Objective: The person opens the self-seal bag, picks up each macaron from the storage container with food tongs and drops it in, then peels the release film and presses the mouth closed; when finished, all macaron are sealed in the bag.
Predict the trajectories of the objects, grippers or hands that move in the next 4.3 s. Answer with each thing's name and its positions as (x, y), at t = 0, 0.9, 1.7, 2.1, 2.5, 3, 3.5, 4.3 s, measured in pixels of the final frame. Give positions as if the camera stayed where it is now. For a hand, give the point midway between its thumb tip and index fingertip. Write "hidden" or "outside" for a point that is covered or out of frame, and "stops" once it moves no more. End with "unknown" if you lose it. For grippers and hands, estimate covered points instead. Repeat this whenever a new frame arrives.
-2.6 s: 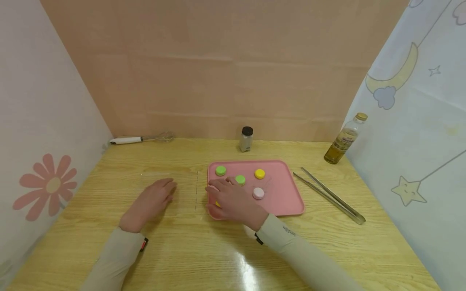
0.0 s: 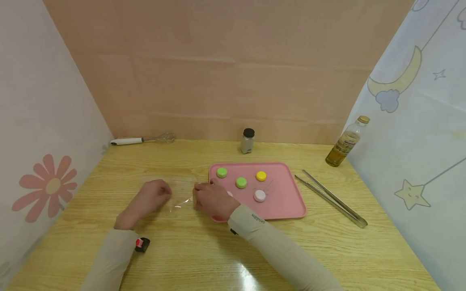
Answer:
left hand: (172, 197) (169, 192) (168, 189) stops
right hand: (197, 204) (198, 204) (198, 204) (201, 201) (207, 198) (223, 192) (257, 201) (329, 216)

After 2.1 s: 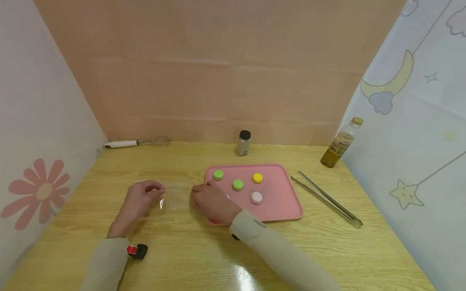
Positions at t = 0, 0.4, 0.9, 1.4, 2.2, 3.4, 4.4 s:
right hand: (198, 204) (204, 201) (220, 194) (254, 202) (326, 217) (363, 218) (340, 206)

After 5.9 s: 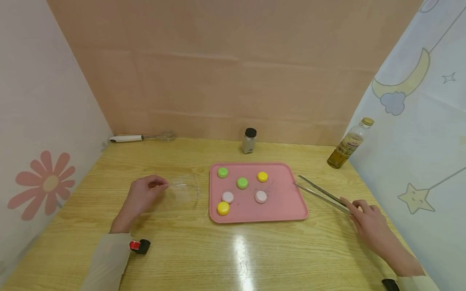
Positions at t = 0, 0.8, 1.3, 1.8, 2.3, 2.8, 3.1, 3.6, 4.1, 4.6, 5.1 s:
metal food tongs: (335, 202) (312, 212) (303, 213) (298, 211) (294, 209) (294, 210) (293, 210) (279, 205) (250, 193) (232, 194) (211, 195)
pale pink macaron: (261, 196) (261, 196) (261, 196) (261, 196) (260, 195) (260, 195) (258, 195) (242, 192) (212, 185) (195, 189) (176, 193)
right hand: (349, 205) (331, 220) (323, 222) (316, 219) (312, 218) (313, 218) (312, 217) (297, 211) (265, 200) (246, 198) (228, 196)

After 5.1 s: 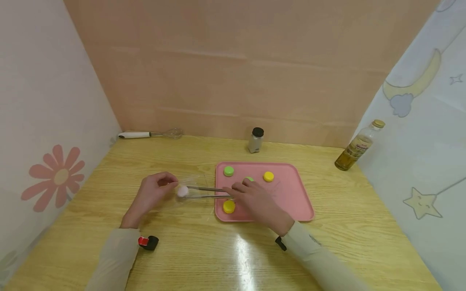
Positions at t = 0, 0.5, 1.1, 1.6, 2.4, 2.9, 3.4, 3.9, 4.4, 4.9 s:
metal food tongs: (218, 193) (211, 195) (211, 195) (217, 196) (273, 199) (299, 207) (319, 208) (322, 208) (311, 201) (304, 195)
right hand: (234, 195) (226, 197) (225, 198) (233, 200) (288, 206) (315, 215) (333, 219) (336, 218) (325, 210) (317, 203)

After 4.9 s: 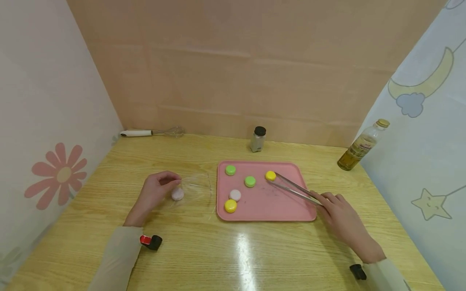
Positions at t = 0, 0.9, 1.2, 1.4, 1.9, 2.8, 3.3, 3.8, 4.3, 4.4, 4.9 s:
metal food tongs: (306, 195) (303, 194) (304, 193) (305, 194) (304, 193) (268, 200) (246, 198) (230, 193) (223, 191) (222, 191) (218, 189)
yellow macaron: (271, 175) (271, 176) (271, 176) (273, 176) (268, 176) (229, 188) (208, 190) (194, 187) (189, 185) (188, 185) (185, 184)
right hand: (319, 203) (316, 201) (318, 202) (319, 202) (318, 202) (283, 206) (260, 203) (244, 198) (239, 193) (237, 194) (232, 193)

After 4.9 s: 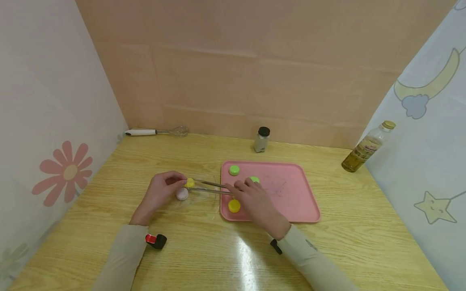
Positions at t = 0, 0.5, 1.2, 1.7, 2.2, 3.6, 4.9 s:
metal food tongs: (221, 189) (218, 188) (213, 190) (213, 190) (223, 192) (297, 207) (303, 207)
yellow macaron: (189, 184) (186, 184) (180, 189) stops
right hand: (236, 193) (231, 191) (226, 193) (224, 192) (234, 195) (313, 217) (315, 215)

